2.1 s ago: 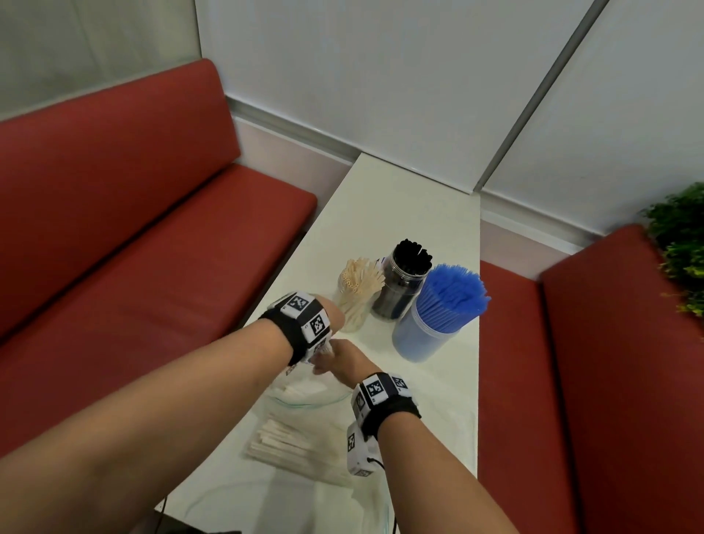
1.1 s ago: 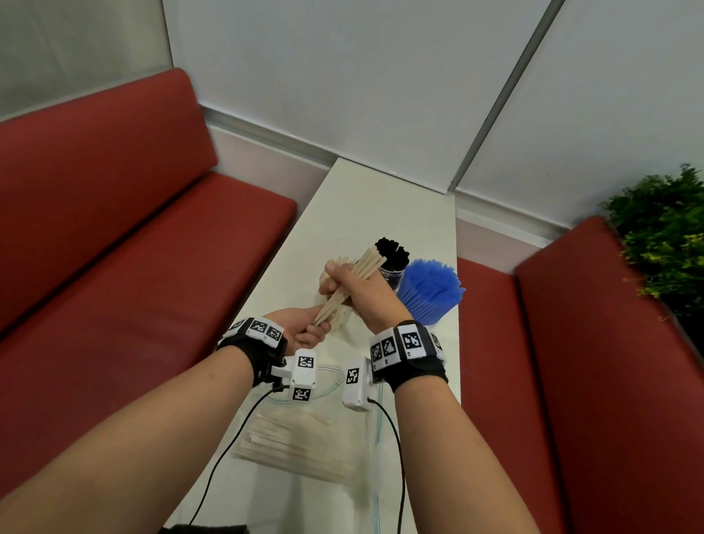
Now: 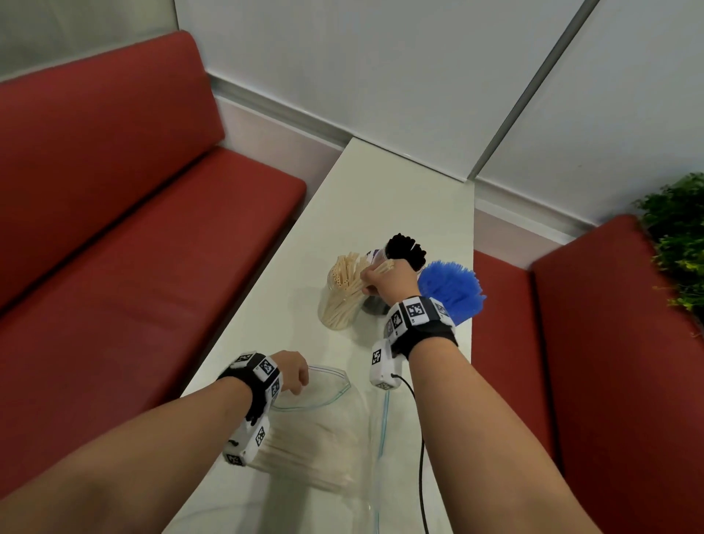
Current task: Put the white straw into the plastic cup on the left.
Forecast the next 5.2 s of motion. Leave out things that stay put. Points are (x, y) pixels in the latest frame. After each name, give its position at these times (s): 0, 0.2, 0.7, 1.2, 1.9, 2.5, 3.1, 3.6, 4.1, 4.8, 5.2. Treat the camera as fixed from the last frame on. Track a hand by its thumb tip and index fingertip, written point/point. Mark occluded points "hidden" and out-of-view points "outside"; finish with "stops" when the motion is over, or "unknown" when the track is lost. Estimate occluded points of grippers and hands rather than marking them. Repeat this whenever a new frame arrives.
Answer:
clear zip bag of straws: (312, 433) (312, 433) (306, 439) (303, 454) (303, 454) (303, 454) (303, 454) (303, 454) (306, 450) (300, 447) (301, 458)
bunch of white straws: hidden hidden hidden (299, 395) (345, 327) (351, 331) (345, 336) (374, 259) (357, 269) hidden hidden
left hand: (298, 389)/(304, 381) (287, 391)/(299, 388) (279, 402)/(293, 395) (282, 407)/(283, 398) (313, 335)/(325, 352) (352, 350)/(345, 365) (325, 351)/(327, 357) (317, 382)/(318, 381) (288, 406)/(303, 387) (290, 406)/(303, 397) (295, 403)/(296, 394)
right hand: (367, 276)/(369, 278) (350, 276)/(360, 272) (344, 282)/(353, 259) (294, 401)/(297, 395) (333, 327)/(329, 325) (334, 283)/(343, 307) (331, 339)/(331, 337) (370, 251)/(371, 252) (349, 260)/(357, 249) (345, 283)/(340, 266) (312, 406)/(302, 395)

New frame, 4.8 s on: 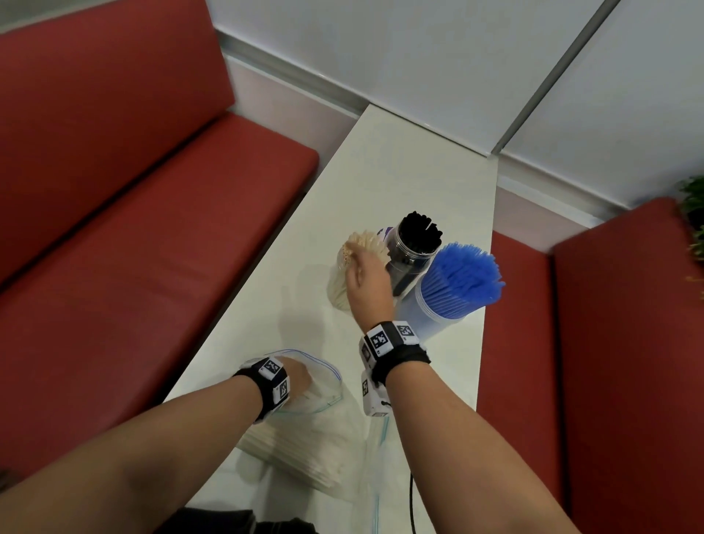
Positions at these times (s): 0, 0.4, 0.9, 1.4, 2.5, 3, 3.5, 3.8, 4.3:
bunch of white straws: hidden hidden (312, 381) (332, 360) (354, 279) (343, 289) (343, 304) (386, 253) (395, 225)
left hand: (293, 386)/(307, 376) (298, 383)/(299, 374) (296, 390)/(291, 373) (322, 277)/(322, 293) (351, 302)/(361, 307) (331, 306)/(332, 318) (323, 319)/(329, 333) (321, 362)/(321, 365) (296, 399)/(303, 390)
right hand: (352, 264)/(347, 245) (314, 388)/(305, 375) (303, 404)/(308, 391) (318, 363)/(320, 369) (327, 263)/(338, 268) (318, 281)/(325, 284) (331, 304)/(334, 300) (376, 253)/(380, 249) (386, 222)/(391, 224)

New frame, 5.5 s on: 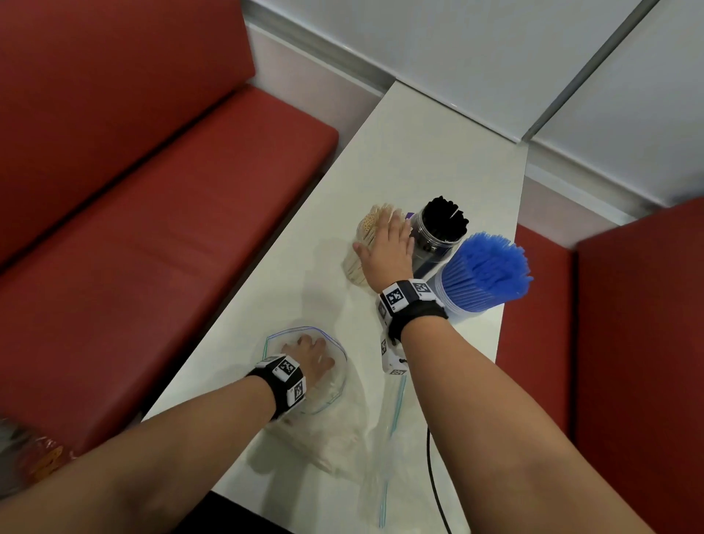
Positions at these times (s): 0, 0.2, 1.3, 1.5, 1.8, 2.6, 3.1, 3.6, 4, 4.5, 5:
clear zip bag of straws: (319, 410) (317, 409) (311, 427) (312, 430) (333, 431) (333, 431) (333, 431) (333, 431) (332, 394) (334, 391) (335, 389)
bunch of white straws: hidden hidden (325, 375) (328, 370) (330, 369) (381, 300) (373, 303) (405, 251) (411, 219) (412, 219) (398, 232)
left hand: (313, 379)/(327, 355) (299, 376)/(316, 359) (310, 371)/(308, 364) (309, 366)/(302, 354) (309, 368)/(301, 356) (380, 337)/(353, 333) (359, 310)/(349, 326) (340, 332)/(338, 342) (314, 370)/(322, 371) (310, 376)/(316, 365) (311, 380)/(322, 362)
right hand: (360, 240)/(390, 211) (359, 245)/(388, 215) (340, 380)/(339, 374) (352, 381)/(345, 374) (341, 392)/(340, 372) (368, 262)/(367, 291) (365, 258)/(365, 287) (396, 250)/(397, 251) (409, 205)/(418, 206) (410, 209)/(420, 211) (387, 223)/(397, 223)

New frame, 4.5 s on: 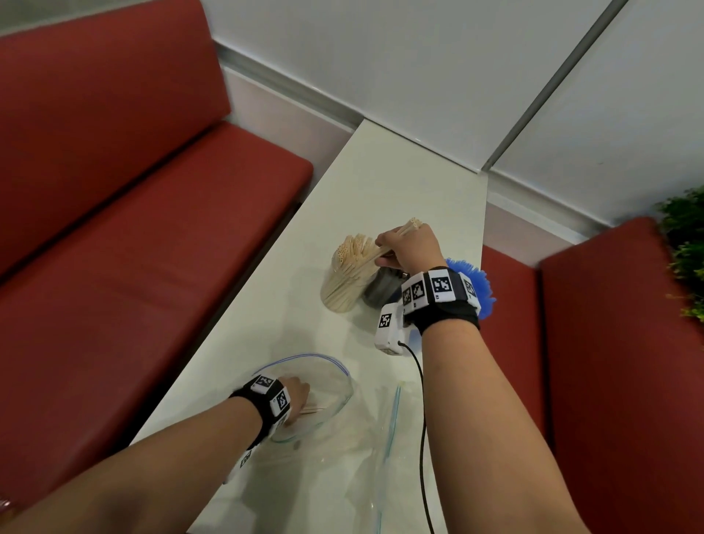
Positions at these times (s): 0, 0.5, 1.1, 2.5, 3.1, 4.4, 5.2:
clear zip bag of straws: (313, 421) (314, 419) (313, 421) (306, 447) (306, 447) (306, 447) (317, 414)
bunch of white straws: (382, 249) (370, 261) hidden hidden hidden hidden hidden
bunch of white straws: hidden hidden hidden (298, 379) (349, 314) (389, 229) (371, 251)
left hand: (290, 407)/(296, 396) (292, 412)/(303, 392) (288, 427)/(308, 383) (292, 385)/(286, 372) (323, 303)/(335, 336) (317, 380)/(317, 386) (302, 392)/(310, 387)
right hand: (380, 240)/(389, 241) (360, 253)/(369, 253) (340, 263)/(362, 234) (294, 392)/(295, 380) (328, 285)/(332, 304) (385, 225)/(381, 226) (363, 254)/(367, 256)

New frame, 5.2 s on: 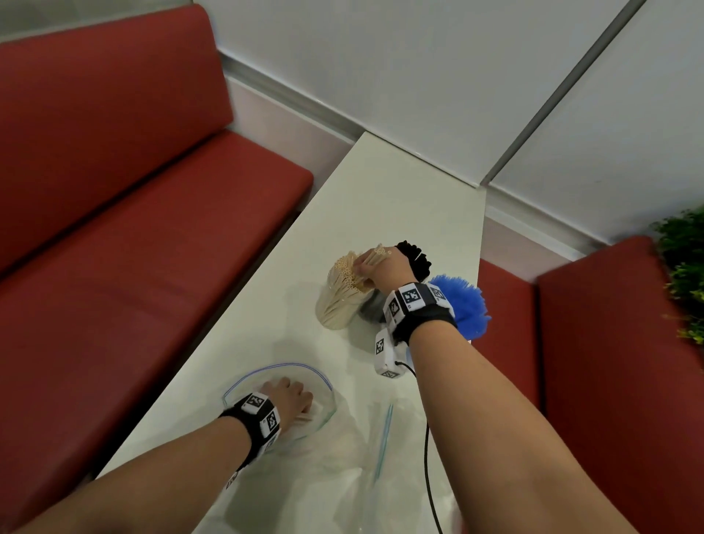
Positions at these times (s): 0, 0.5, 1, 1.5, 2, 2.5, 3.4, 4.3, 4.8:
clear zip bag of straws: (305, 433) (302, 425) (299, 421) (295, 425) (294, 434) (297, 475) (297, 475) (297, 475) (314, 413)
bunch of white straws: hidden hidden hidden hidden (291, 402) (306, 367) (396, 280) (387, 251) (367, 264)
left hand: (292, 407)/(300, 402) (303, 395)/(298, 394) (291, 399)/(293, 389) (293, 393)/(288, 389) (292, 386)/(291, 376) (298, 351)/(289, 340) (367, 286)/(371, 321) (304, 337)/(306, 349) (296, 397)/(307, 373)
right hand: (357, 268)/(362, 270) (345, 262)/(346, 253) (329, 270)/(355, 249) (326, 278)/(353, 250) (345, 277)/(364, 248) (284, 373)/(284, 379) (368, 246)/(376, 293) (389, 240)/(388, 241) (356, 262)/(360, 257)

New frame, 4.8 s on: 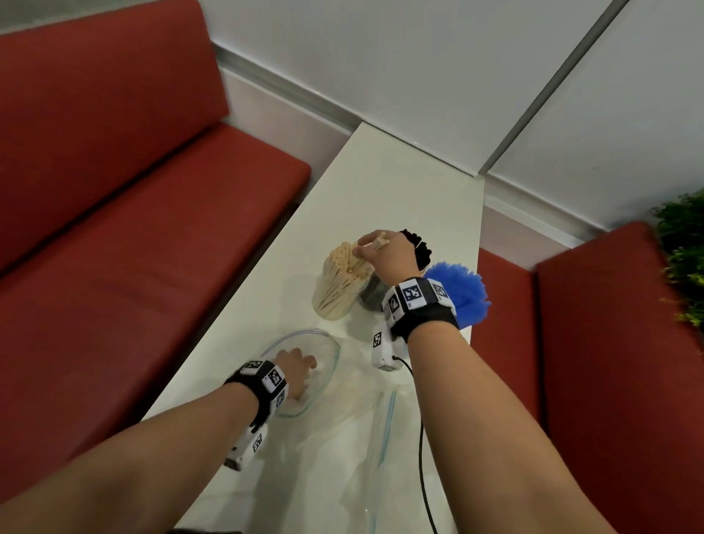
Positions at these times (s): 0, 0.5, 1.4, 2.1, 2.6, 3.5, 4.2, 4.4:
clear zip bag of straws: (320, 396) (310, 391) (302, 446) (302, 446) (302, 446) (302, 446) (327, 397) (324, 403)
bunch of white straws: hidden (307, 383) (309, 365) (350, 299) (363, 290) (378, 254) (369, 272) (366, 288)
left hand: (301, 385)/(310, 362) (295, 387)/(303, 373) (288, 365)/(291, 354) (364, 218)/(376, 242) (353, 301)/(355, 316) (314, 360)/(314, 368) (295, 396)/(313, 370) (295, 399)/(313, 372)
right hand: (357, 250)/(361, 245) (325, 261)/(351, 239) (273, 380)/(290, 335) (322, 289)/(333, 309) (337, 257)/(348, 282) (374, 252)/(366, 250) (358, 266)/(354, 264) (357, 285)/(351, 282)

